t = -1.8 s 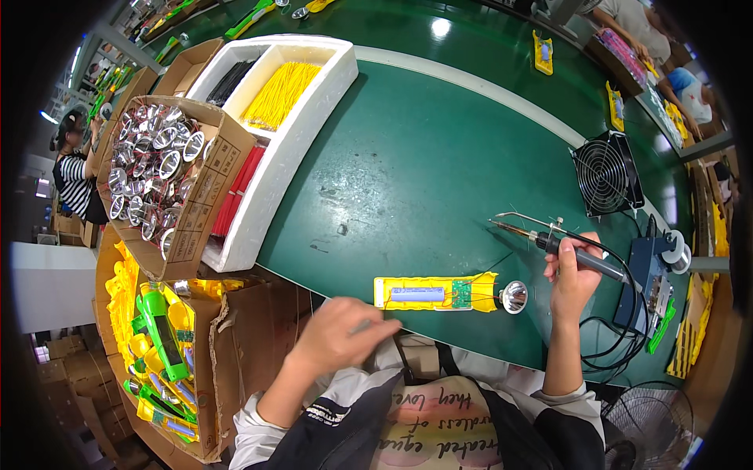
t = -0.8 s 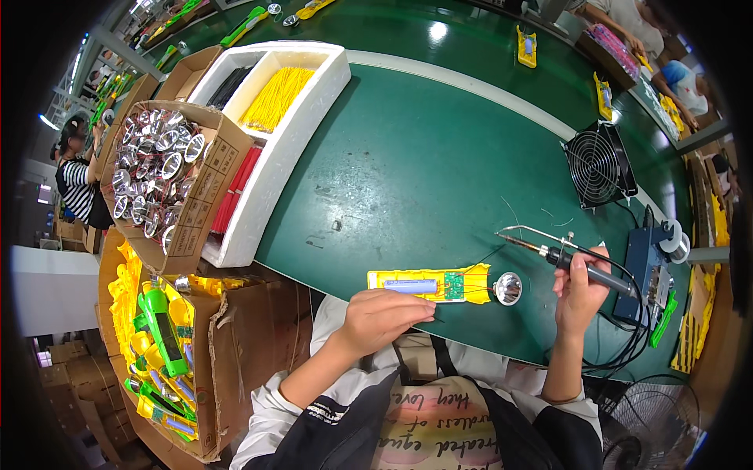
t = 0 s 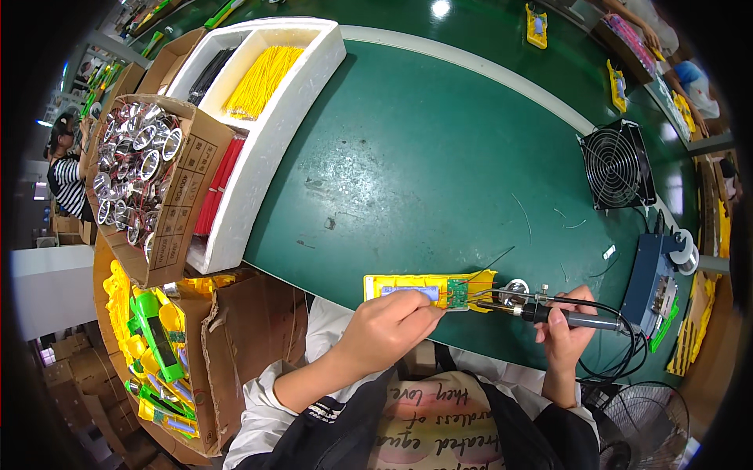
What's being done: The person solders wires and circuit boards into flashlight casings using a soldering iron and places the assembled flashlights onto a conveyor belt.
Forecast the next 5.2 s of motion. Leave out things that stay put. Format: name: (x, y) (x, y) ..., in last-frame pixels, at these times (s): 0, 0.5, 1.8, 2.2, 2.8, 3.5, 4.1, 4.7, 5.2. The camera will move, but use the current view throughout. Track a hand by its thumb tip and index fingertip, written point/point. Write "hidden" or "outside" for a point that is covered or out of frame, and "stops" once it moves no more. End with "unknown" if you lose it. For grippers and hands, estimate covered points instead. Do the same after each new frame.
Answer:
soldering iron: (551, 315) (546, 317) (542, 320) (540, 319) (545, 320) (589, 275) (609, 263) (626, 280) (616, 247)
yellow flashlight casing with wired reflector: (429, 290) (429, 290) (429, 290) (429, 290) (429, 290) (432, 297) (436, 297) (404, 5) outside
left hand: (434, 317)/(434, 313) (428, 316)/(427, 311) (430, 305)/(429, 303) (431, 304)/(429, 302) (431, 304)/(429, 302) (428, 309)/(423, 302) (412, 297)/(417, 268) (400, 28)/(375, 18) outside/(358, 7)
right hand: (553, 307)/(562, 308) (548, 310)/(557, 309) (543, 314)/(554, 312) (543, 313)/(554, 311) (549, 314)/(558, 313) (597, 265)/(601, 269) (619, 257)/(619, 261) (633, 274)/(631, 277) (634, 266)/(632, 269)

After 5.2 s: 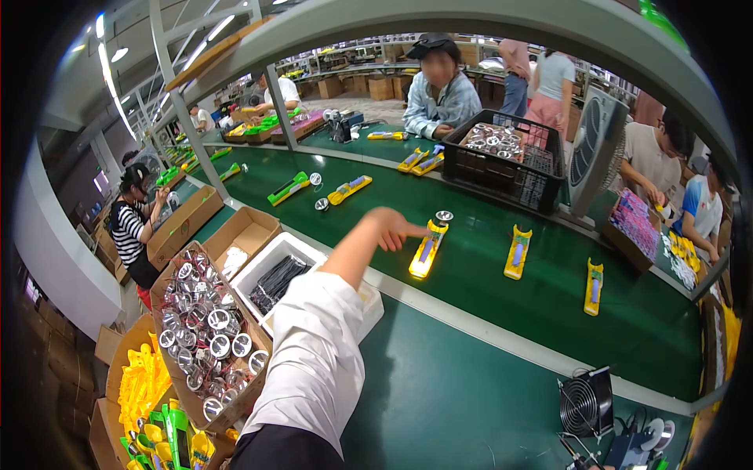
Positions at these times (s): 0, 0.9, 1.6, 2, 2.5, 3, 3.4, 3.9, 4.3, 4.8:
soldering iron: (576, 457) outside outside outside outside outside outside outside outside outside
yellow flashlight casing with wired reflector: (349, 189) (375, 207) outside outside outside outside stops
left hand: (424, 232)/(399, 239) (345, 217)/(347, 201) (415, 438)/(438, 458) outside/(405, 456) outside/(388, 452) outside outside outside stops
right hand: (592, 467)/(591, 469) outside outside (577, 469)/outside outside (594, 468)/(596, 465) outside outside outside outside

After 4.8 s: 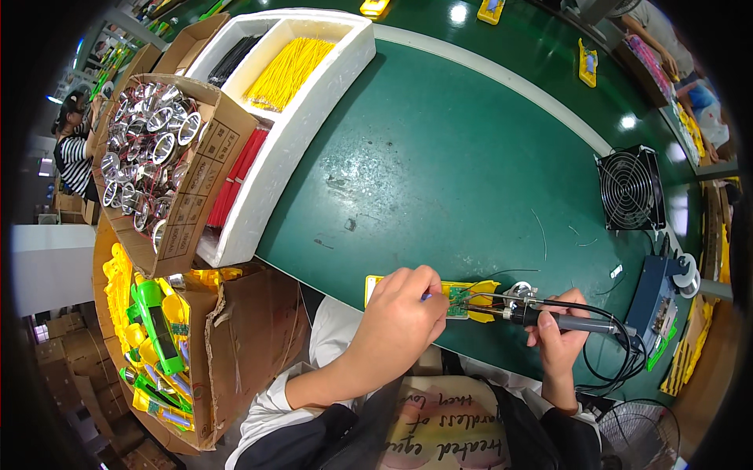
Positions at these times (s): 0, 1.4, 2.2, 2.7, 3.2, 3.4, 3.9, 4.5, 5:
soldering iron: (541, 318) (541, 320) (601, 312) (581, 265) (579, 275) (584, 300) (548, 326) stops
left hand: (437, 312)/(437, 308) (435, 309)/(438, 306) (436, 308)/(439, 303) (360, 329)/(372, 313) (411, 314)/(419, 295) (423, 316)/(421, 309) (433, 318)/(433, 312) stops
right hand: (542, 312)/(553, 312) (544, 312)/(554, 312) (608, 306)/(610, 305) (585, 255)/(590, 258) (585, 264)/(589, 268) (590, 291)/(593, 293) (549, 321)/(560, 317) (542, 321)/(554, 316) (542, 321)/(555, 317)

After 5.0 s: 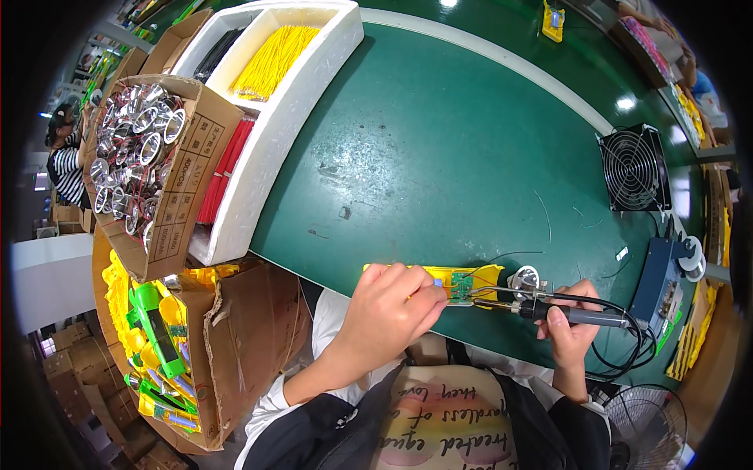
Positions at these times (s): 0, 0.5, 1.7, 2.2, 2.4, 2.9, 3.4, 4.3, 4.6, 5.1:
soldering iron: (548, 311) (549, 311) (642, 266) (638, 274) (638, 271) (631, 257) (663, 266) (652, 260) (637, 255) (639, 266)
yellow flashlight casing with wired reflector: (433, 284) (433, 284) (442, 288) outside outside outside stops
yellow flashlight casing with battery: outside outside outside outside outside outside (461, 209) (461, 242) stops
silver reflector cup: hidden hidden hidden hidden hidden hidden hidden (194, 105) (344, 259) (337, 238)
left hand: (436, 303)/(438, 297) (435, 303)/(437, 298) (420, 295)/(426, 265) (463, 14)/(440, 5) (465, 10)/(440, 1) outside (467, 162)/(487, 170) (180, 148)/(186, 129) (321, 268)/(331, 258) (357, 224)/(346, 219)
right hand: (548, 307)/(561, 303) (548, 308)/(561, 302) (653, 260)/(652, 262) (644, 269)/(645, 273) (643, 265)/(640, 265) (645, 267)/(645, 270) (673, 273)/(666, 277) (657, 254)/(653, 254) (646, 250)/(643, 247) (648, 262)/(647, 259)

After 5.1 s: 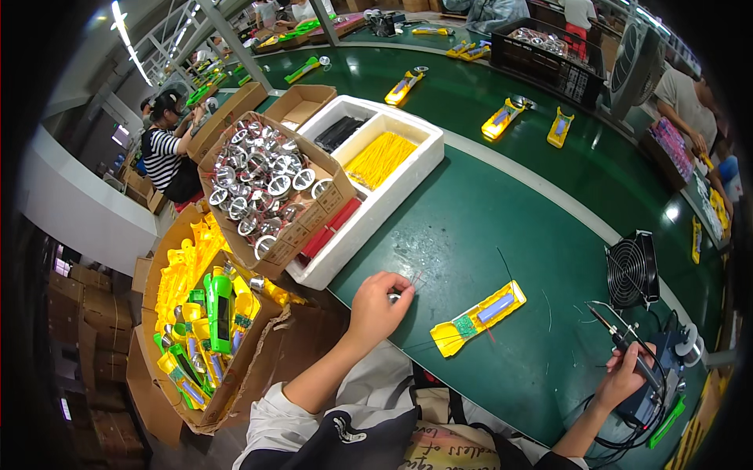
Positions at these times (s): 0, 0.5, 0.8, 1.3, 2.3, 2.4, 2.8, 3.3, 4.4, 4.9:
soldering iron: (627, 349) (618, 355) (614, 353) (541, 332) (537, 330) (535, 331) (535, 331) (535, 332) (600, 349) (604, 357)
silver reflector cup: (394, 297) (394, 328) hidden hidden hidden hidden hidden hidden hidden hidden
left hand: (412, 291)/(404, 286) (411, 316)/(413, 314) (433, 338)/(433, 333) (447, 339)/(448, 335) (449, 338)/(449, 335) (448, 338)/(448, 335) (448, 339)/(449, 336) (449, 339)/(449, 336) (441, 336)/(437, 324) (432, 338)/(429, 332)
right hand: (635, 344)/(635, 342) (623, 347)/(626, 351) (620, 342)/(624, 345) (542, 322)/(551, 327) (538, 322)/(546, 325) (538, 322)/(546, 325) (537, 323)/(546, 325) (539, 323)/(548, 328) (607, 338)/(609, 344) (610, 346)/(613, 354)

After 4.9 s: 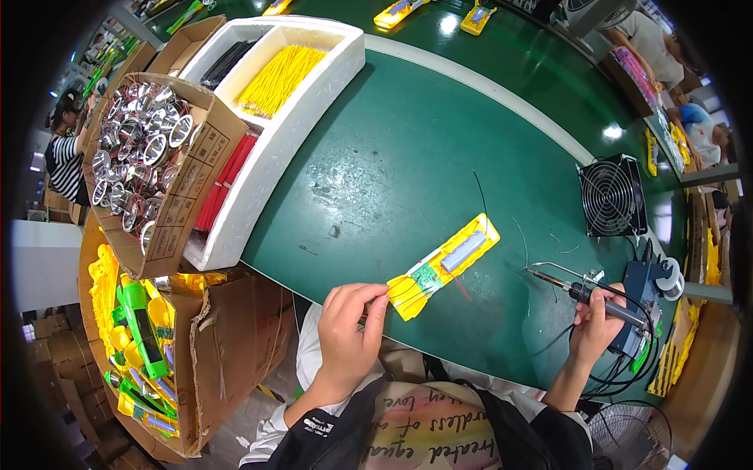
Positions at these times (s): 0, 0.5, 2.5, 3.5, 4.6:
soldering iron: (593, 298) (582, 302) (515, 297) (513, 298) (521, 299)
left hand: (386, 299)/(381, 293) (406, 305)/(402, 304) stops
right hand: (600, 287)/(602, 294) (590, 290)/(595, 295) (515, 289)/(531, 290) (514, 291)/(528, 291) (520, 293)/(537, 293)

